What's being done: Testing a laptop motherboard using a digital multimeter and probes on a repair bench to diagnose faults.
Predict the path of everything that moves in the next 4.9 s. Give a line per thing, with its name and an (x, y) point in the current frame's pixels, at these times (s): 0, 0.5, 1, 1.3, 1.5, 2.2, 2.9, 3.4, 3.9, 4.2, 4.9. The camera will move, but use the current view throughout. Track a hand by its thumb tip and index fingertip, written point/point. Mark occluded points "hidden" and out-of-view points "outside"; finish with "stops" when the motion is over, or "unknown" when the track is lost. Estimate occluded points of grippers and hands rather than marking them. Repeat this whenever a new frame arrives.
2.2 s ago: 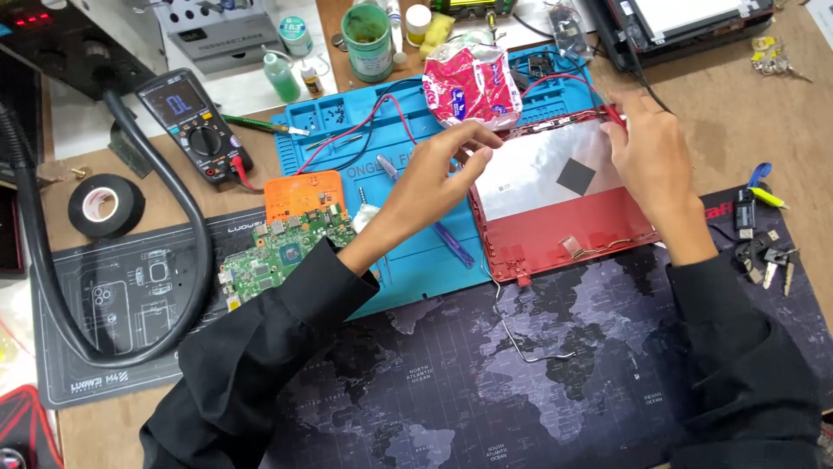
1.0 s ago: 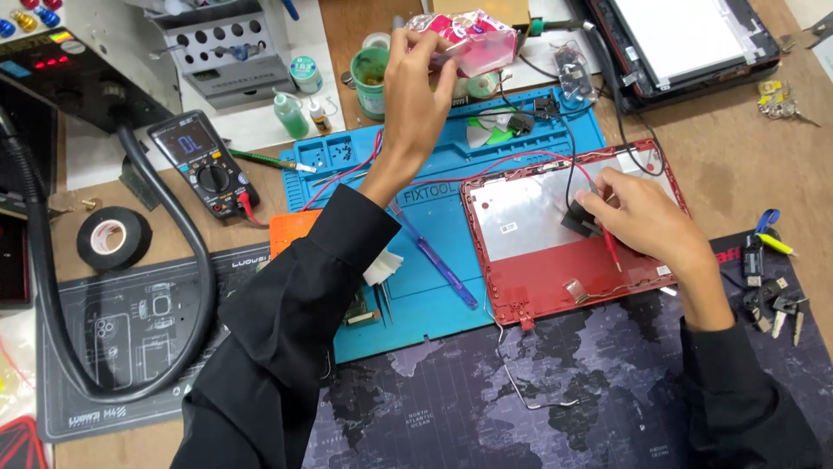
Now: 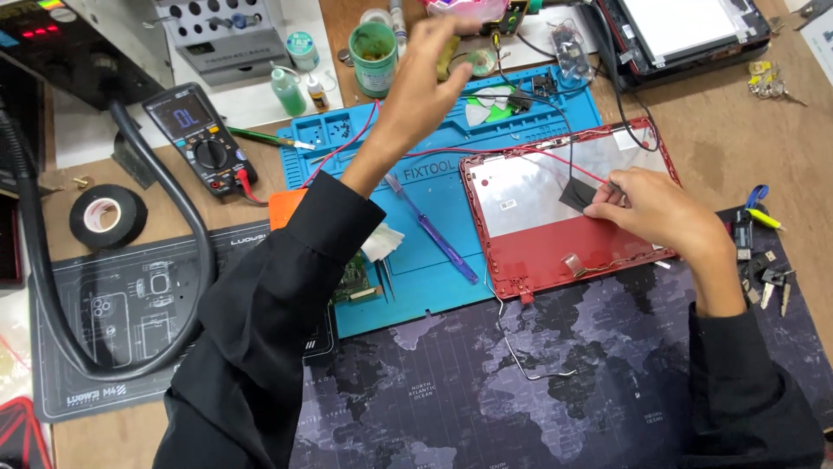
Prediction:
red multimeter probe: (622, 195) (528, 221) (434, 224) (433, 160) (425, 162) (461, 212) (474, 158) (252, 249) (120, 121) (117, 98) (189, 115)
black multimeter probe: (592, 205) (497, 229) (251, 224) (49, 258) (49, 273) outside outside (30, 272) (62, 281) (88, 286) (110, 287)
left hand: (469, 65)/(478, 25) (470, 203)/(469, 199) (252, 223)/(254, 204) (52, 256)/(46, 251) (68, 266)/(48, 263) (146, 305)/(195, 254) outside (49, 267)/(24, 237) (75, 278)/(63, 243) (101, 289)/(102, 250) (121, 290)/(127, 253)
right hand: (591, 208)/(605, 214) (503, 187)/(501, 186) (420, 176)/(398, 153) (432, 141)/(399, 120) (431, 138)/(393, 126) (457, 211)/(430, 193) (475, 159)/(473, 94) (281, 245)/(220, 235) (64, 59)/outside (28, 40)/(115, 81) (184, 119)/(119, 105)

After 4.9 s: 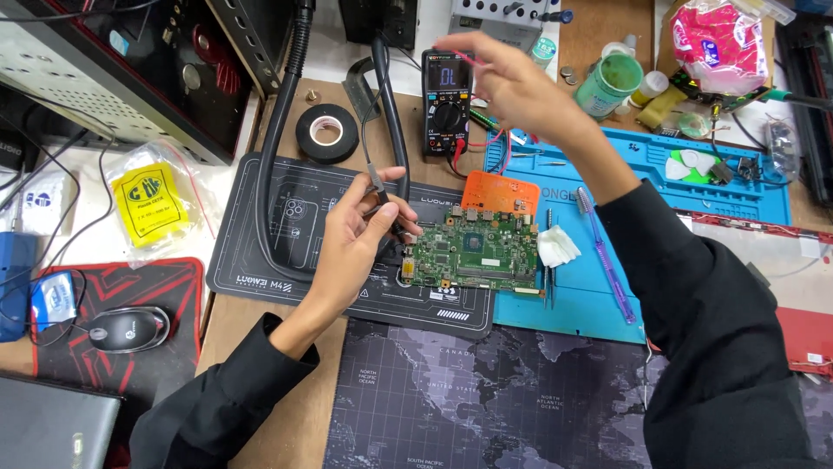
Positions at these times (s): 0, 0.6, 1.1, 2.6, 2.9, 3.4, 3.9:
red multimeter probe: (492, 76) (468, 136) (432, 134) (555, 224) stops
black multimeter probe: (383, 195) (372, 192) (372, 194) (467, 209) (466, 214) (469, 216) (472, 216)
left hand: (395, 202)/(404, 172) (381, 196)/(388, 161) (382, 199)/(389, 164) (478, 207)/(475, 200) (474, 213)/(472, 205) (478, 217)/(476, 211) (482, 217)/(480, 210)
right hand: (489, 78)/(438, 46) (465, 141)/(442, 125) (436, 138)/(410, 139) (545, 228)/(538, 225) (540, 227)/(532, 226) stops

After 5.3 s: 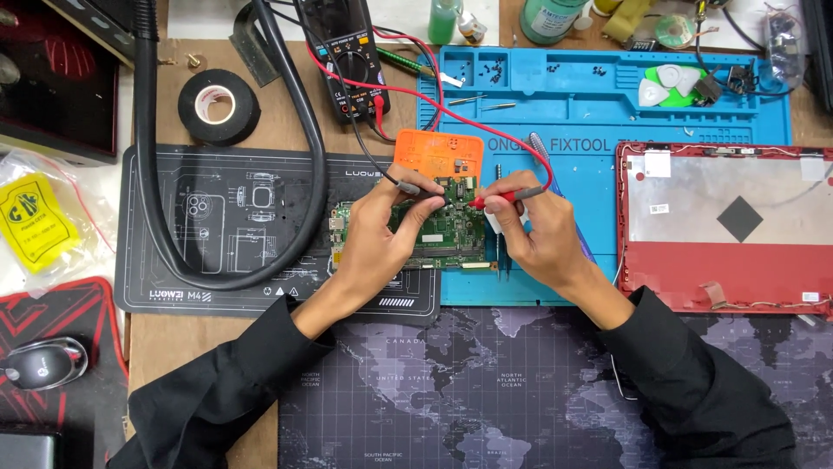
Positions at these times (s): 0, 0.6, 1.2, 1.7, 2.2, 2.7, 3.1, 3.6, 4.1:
red multimeter probe: (502, 198) (505, 198) (504, 198) (506, 198) (515, 191) (517, 188) (524, 182) (523, 186) (507, 194)
black multimeter probe: (415, 190) (419, 194) (419, 195) (419, 196) (395, 180) (394, 178) (383, 168) stops
left hand: (438, 198)/(437, 191) (439, 201)/(441, 193) (439, 202)/(440, 194) (439, 202)/(438, 194) (416, 184)/(412, 176) (414, 184)/(410, 176) (403, 170)/(396, 163) stops
right hand: (491, 193)/(486, 195) (489, 195)/(482, 197) (489, 197)/(482, 197) (490, 195)/(481, 195) (508, 189)/(496, 190) (511, 184)/(498, 186) (515, 181)/(503, 179) (511, 184)/(501, 181) (496, 192)/(491, 191)

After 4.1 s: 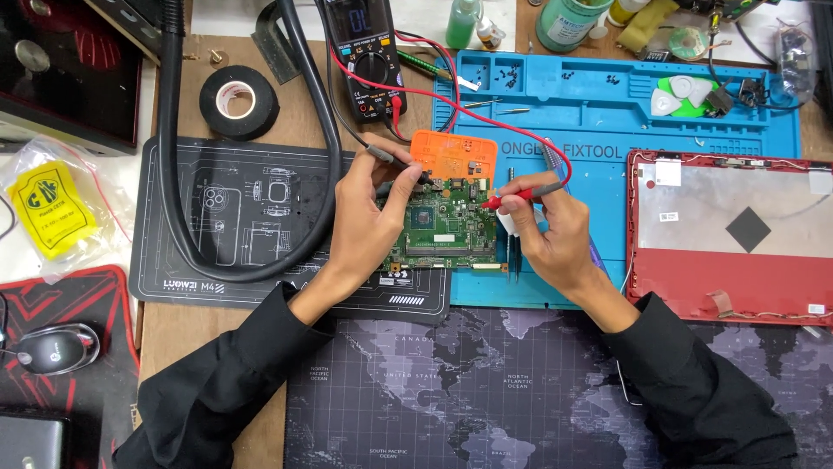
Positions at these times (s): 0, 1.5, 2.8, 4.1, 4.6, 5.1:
red multimeter probe: (521, 197) (521, 200) (522, 198) (525, 196) (458, 207) (447, 208)
black multimeter probe: (398, 163) (398, 163) (431, 178) (440, 178) (341, 204) (333, 215)
left hand: (415, 166)/(411, 161) (416, 166)/(412, 162) (450, 184)/(451, 177) (456, 185)/(457, 176) (363, 206)/(359, 201) (357, 215)/(355, 210)
right hand: (510, 195)/(504, 193) (511, 199)/(506, 197) (510, 199)/(504, 198) (516, 193)/(510, 195) (454, 213)/(446, 204) (435, 213)/(434, 202)

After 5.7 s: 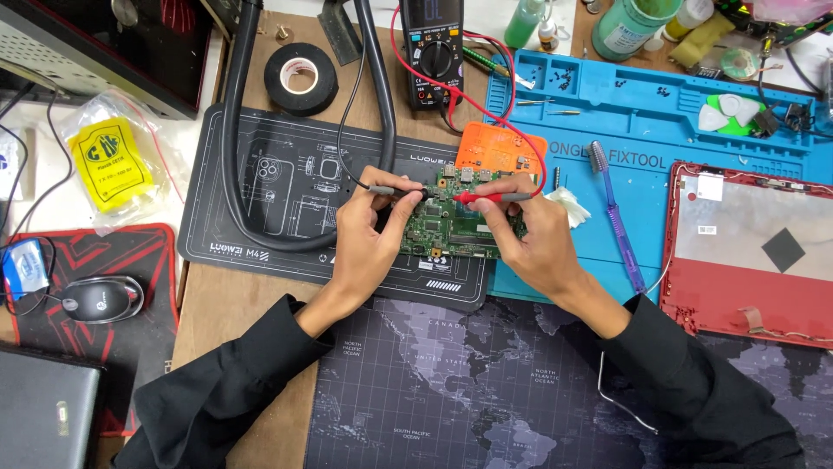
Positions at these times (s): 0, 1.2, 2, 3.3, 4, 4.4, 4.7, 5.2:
red multimeter probe: (493, 198) (485, 190) (480, 182) (476, 181) (475, 180) (479, 183) (492, 231) (485, 240)
black multimeter probe: (396, 191) (399, 191) (388, 186) (390, 185) (391, 186) (390, 188) (395, 227) (394, 237)
left hand: (414, 191)/(413, 189) (417, 192)/(415, 190) (407, 185)/(405, 182) (409, 184)/(407, 184) (409, 184)/(409, 184) (408, 189)/(408, 187) (415, 230)/(414, 227) (414, 240)/(412, 237)
right hand: (482, 201)/(478, 191) (474, 195)/(469, 189) (468, 188)/(466, 182) (467, 187)/(463, 179) (467, 186)/(462, 180) (472, 187)/(467, 184) (483, 235)/(478, 228) (474, 244)/(468, 236)

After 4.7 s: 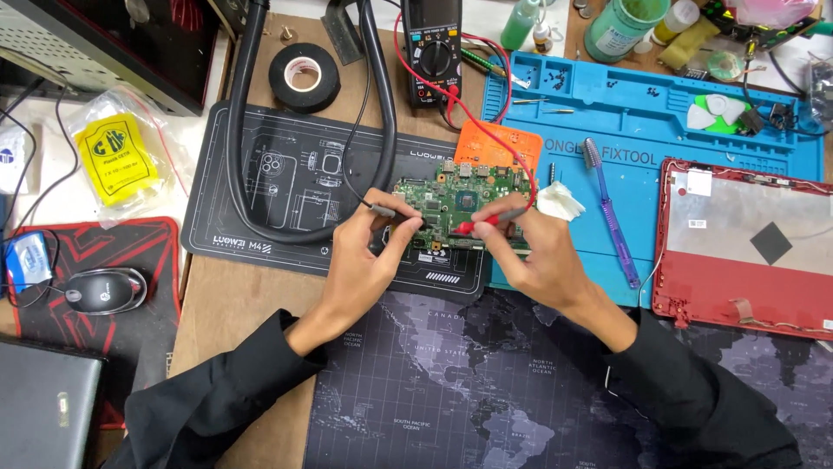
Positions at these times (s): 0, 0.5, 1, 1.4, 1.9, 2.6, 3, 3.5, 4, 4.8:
red multimeter probe: (489, 221) (483, 229) (480, 229) (478, 228) (478, 228) (477, 226) (475, 226) (475, 225) (475, 224) (442, 161)
black multimeter probe: (396, 216) (394, 226) (394, 226) (395, 225) (394, 226) (394, 225) (394, 224) (394, 224) (393, 224) (422, 178)
left hand: (415, 219)/(414, 216) (414, 229)/(412, 227) (414, 228)/(414, 226) (414, 228)/(412, 226) (415, 229)/(413, 227) (414, 229)/(412, 227) (414, 228)/(412, 228) (414, 228)/(412, 226) (414, 229)/(412, 226) (424, 207)/(429, 170)
right hand: (480, 225)/(476, 218) (472, 233)/(466, 226) (469, 234)/(462, 227) (467, 232)/(459, 226) (465, 232)/(457, 226) (467, 232)/(458, 226) (466, 229)/(457, 223) (467, 230)/(459, 222) (466, 229)/(459, 224) (411, 163)/(426, 163)

